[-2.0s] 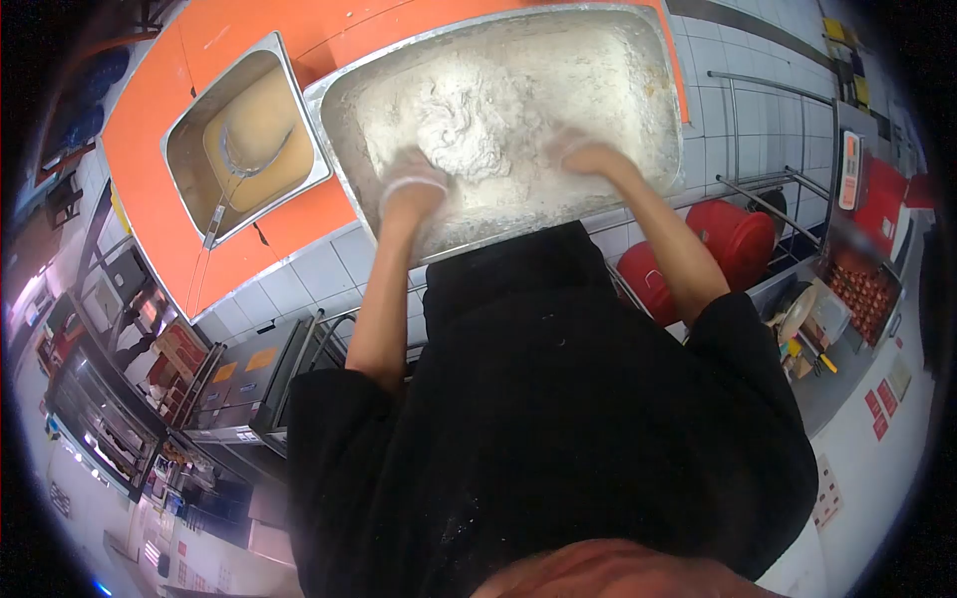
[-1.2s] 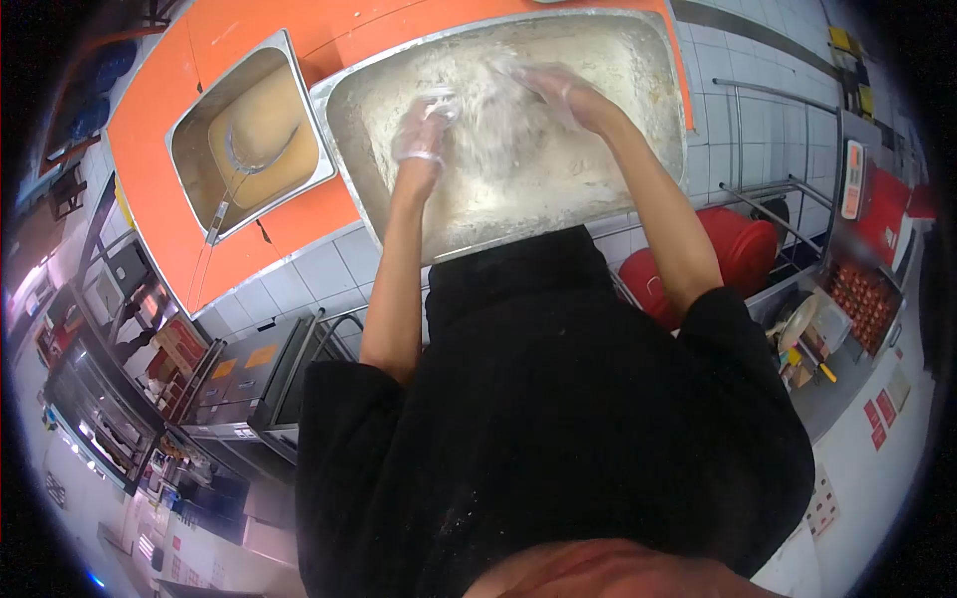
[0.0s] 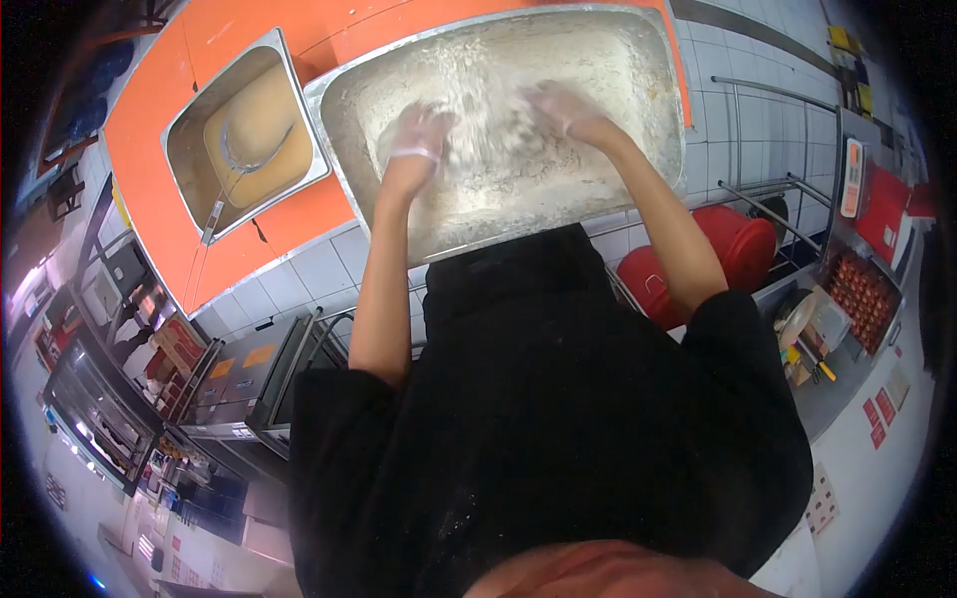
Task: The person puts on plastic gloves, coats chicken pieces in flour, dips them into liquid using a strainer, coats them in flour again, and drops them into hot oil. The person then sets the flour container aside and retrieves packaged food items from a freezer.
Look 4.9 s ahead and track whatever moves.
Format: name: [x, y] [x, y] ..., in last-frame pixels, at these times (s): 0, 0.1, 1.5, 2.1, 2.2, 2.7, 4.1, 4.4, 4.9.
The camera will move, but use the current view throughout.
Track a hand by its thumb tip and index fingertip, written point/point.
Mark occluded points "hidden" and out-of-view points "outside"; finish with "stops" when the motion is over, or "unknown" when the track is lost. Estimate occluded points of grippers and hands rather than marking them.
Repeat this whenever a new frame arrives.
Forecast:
bunch of floured chicken pieces: [486, 123] [495, 146] [490, 134] [487, 95] [492, 119] [490, 132] [506, 113] [498, 137] [499, 95]
left hand: [442, 117]/[448, 118] [458, 140]/[448, 130] [493, 179]/[499, 188] [440, 99]/[434, 92] [399, 98]/[408, 88] [463, 140]/[453, 127] [492, 128]/[474, 115] [479, 176]/[470, 176] [457, 92]/[425, 85]
right hand: [532, 106]/[523, 88] [521, 128]/[516, 114] [512, 162]/[505, 161] [520, 75]/[503, 73] [547, 55]/[540, 52] [517, 119]/[521, 104] [526, 100]/[513, 98] [539, 162]/[531, 157] [532, 81]/[533, 67]

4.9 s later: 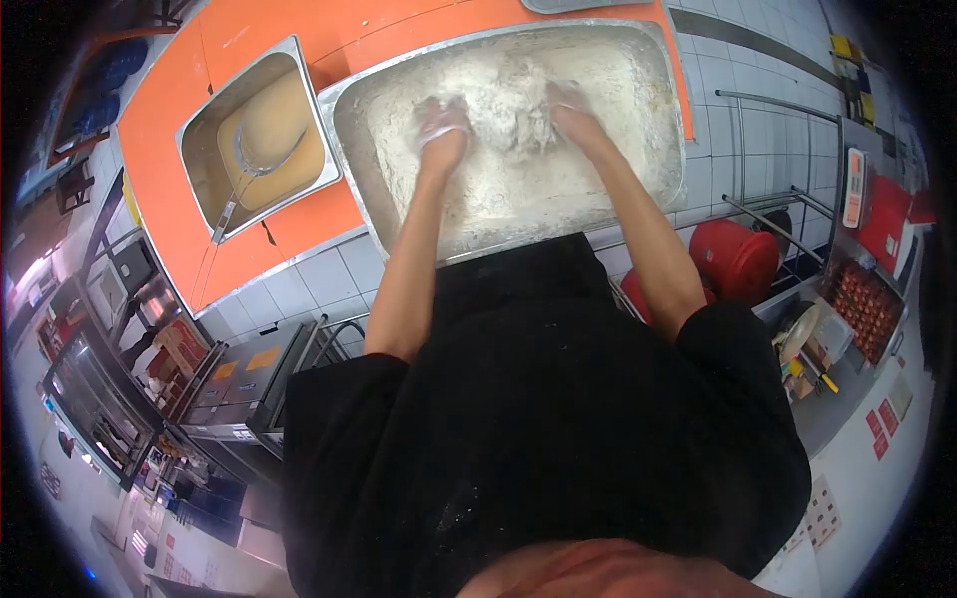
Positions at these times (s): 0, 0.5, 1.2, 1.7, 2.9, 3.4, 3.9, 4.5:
bunch of floured chicken pieces: [505, 108] [489, 123] [498, 131] [500, 148] [492, 133] [483, 107] [482, 148] [498, 132]
left hand: [464, 104]/[434, 96] [460, 85]/[443, 83] [426, 91]/[422, 88] [471, 146]/[436, 141] [502, 173]/[490, 160] [444, 91]/[432, 92] [452, 95]/[459, 100] [434, 126]/[445, 127]
right hand: [537, 94]/[538, 81] [479, 80]/[491, 79] [534, 81]/[527, 75] [531, 143]/[537, 117] [519, 143]/[510, 151] [494, 68]/[481, 68] [459, 99]/[454, 96] [534, 107]/[530, 110]

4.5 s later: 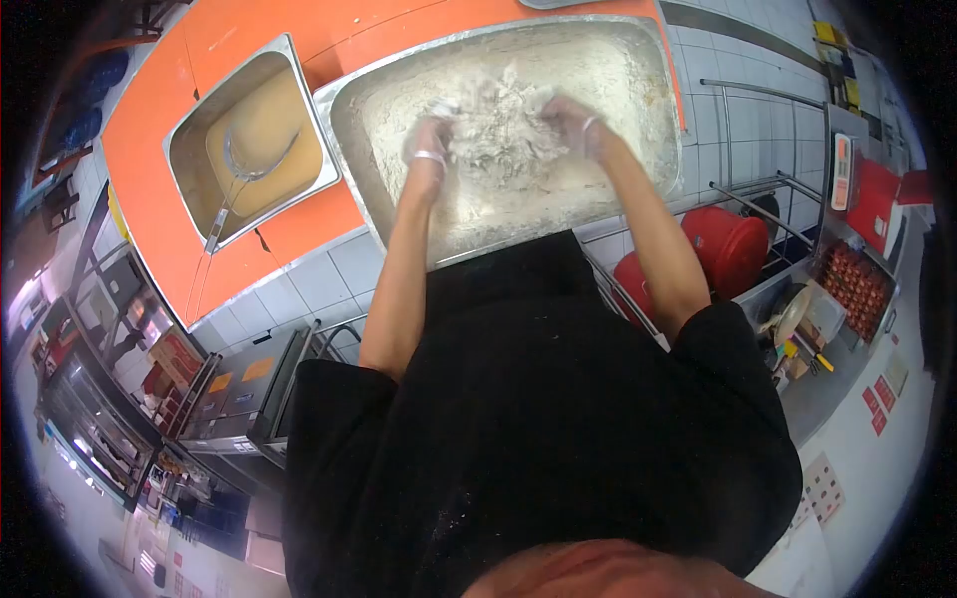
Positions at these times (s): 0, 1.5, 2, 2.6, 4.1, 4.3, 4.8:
large steel flour tray: [501, 136] [593, 124] [777, 205] [773, 356] [693, 398] [700, 407] [686, 394]
bunch of floured chicken pieces: [498, 129] [557, 116] [557, 116] [557, 116] [662, 443] [635, 474] [597, 590]
left hand: [433, 123]/[444, 124] [455, 191]/[434, 191] [661, 376]/[645, 384] [807, 428]/[788, 418] [765, 370]/[752, 397] [765, 386]/[753, 396] [763, 381]/[748, 388]
right hand: [534, 102]/[528, 105] [712, 89]/[712, 70] unknown

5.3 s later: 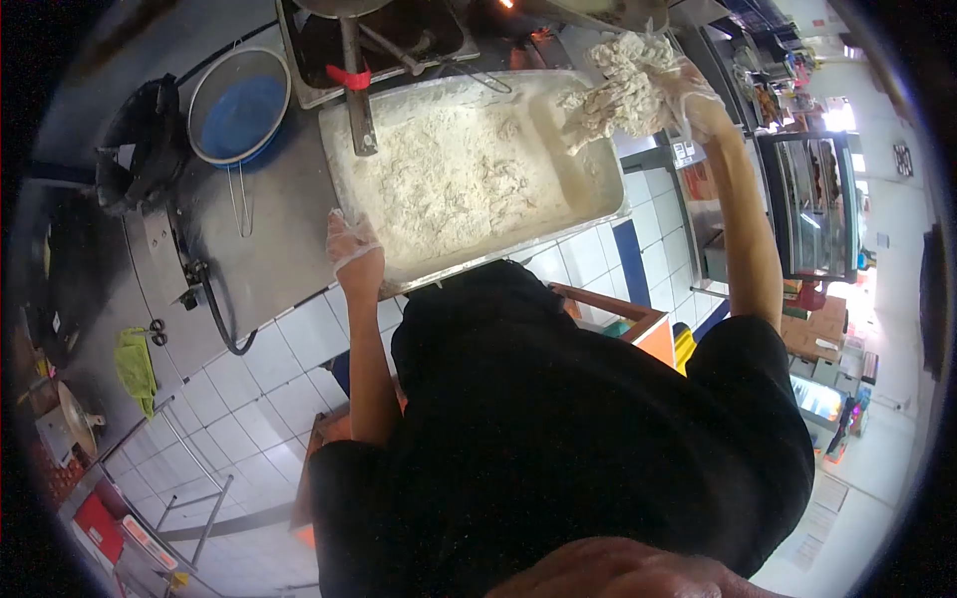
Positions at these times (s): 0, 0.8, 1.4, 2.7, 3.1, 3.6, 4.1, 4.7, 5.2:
large steel flour tray: [471, 176] [478, 170] [493, 156] [474, 175] [464, 178] [469, 180] [475, 181] [471, 178] [454, 191]
bunch of floured chicken pieces: [625, 87] outside outside hidden hidden hidden outside outside hidden
small gas stove knob: hidden hidden hidden hidden hidden hidden [598, 118] [574, 129] [590, 114]
left hand: [366, 224]/[339, 214] [358, 239]/[351, 218] [370, 204]/[364, 207] [367, 230]/[352, 223] [370, 236]/[350, 229] [348, 269]/[338, 253] [395, 245]/[365, 240] [374, 259]/[350, 260] [334, 266]/[328, 261]

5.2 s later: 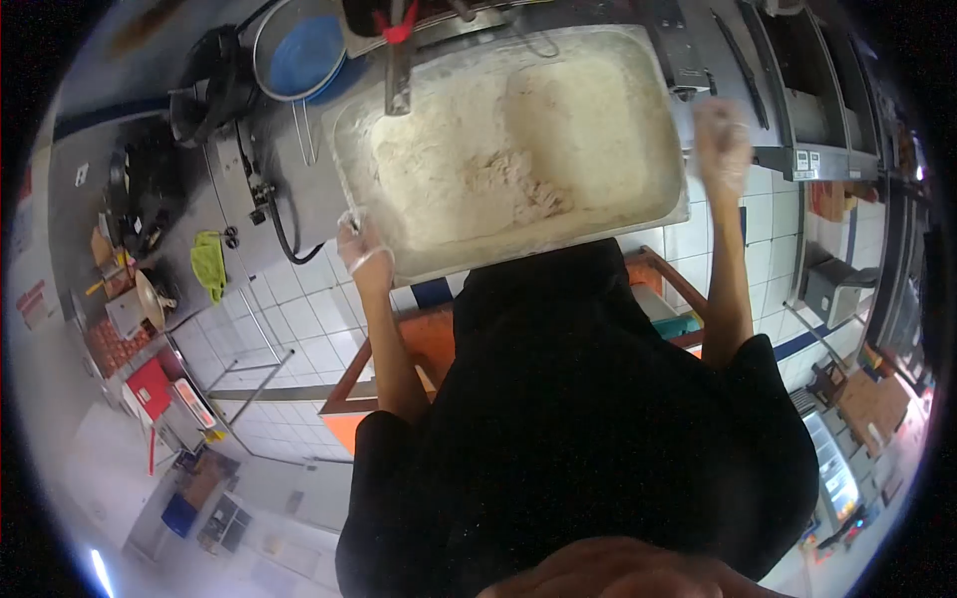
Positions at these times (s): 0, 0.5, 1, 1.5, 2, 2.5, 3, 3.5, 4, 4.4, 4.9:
large steel flour tray: [508, 152] [483, 162] [473, 161] [459, 170] [468, 168] [477, 166] [488, 163] [497, 155] [513, 145] [514, 141] [498, 151]
smaller bunch of floured chicken pieces: hidden hidden [428, 149] [427, 163] [512, 169] [533, 160] [568, 140] [629, 113] hidden outside hidden
left hand: [368, 217]/[365, 211] [369, 221]/[362, 214] [376, 229]/[366, 211] [359, 221]/[356, 220] [366, 226]/[360, 218] [371, 225]/[366, 209] [380, 231]/[370, 214] [372, 227]/[354, 219] [372, 223]/[357, 215] [370, 220]/[367, 217] [361, 225]/[343, 221]
right hand: [695, 112]/[699, 100] [504, 148]/[502, 132] [422, 161]/[419, 141] [430, 184]/[426, 161] [519, 191]/[512, 177] [547, 171]/[533, 144] [561, 143]/[563, 107] [650, 97]/[625, 90] unknown

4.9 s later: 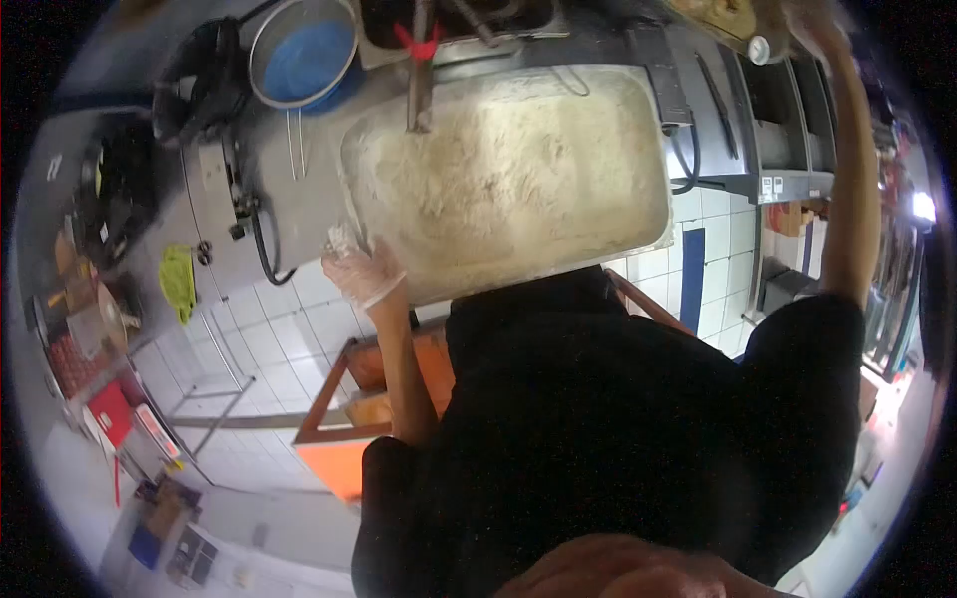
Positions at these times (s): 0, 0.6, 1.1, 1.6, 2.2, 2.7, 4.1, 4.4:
left hand: [363, 245]/[343, 240] [464, 232]/[456, 215] [430, 210]/[427, 191] [459, 209]/[459, 201] [504, 196]/[488, 166] [530, 211]/[526, 177] [528, 176]/[511, 148] [510, 149]/[514, 129]
right hand: [733, 6]/outside [480, 165]/[465, 151] [525, 190]/[519, 181] [511, 180]/[509, 174] [517, 160]/[489, 153] [523, 155]/[494, 157] [501, 187]/[497, 163] [516, 167]/[518, 140]

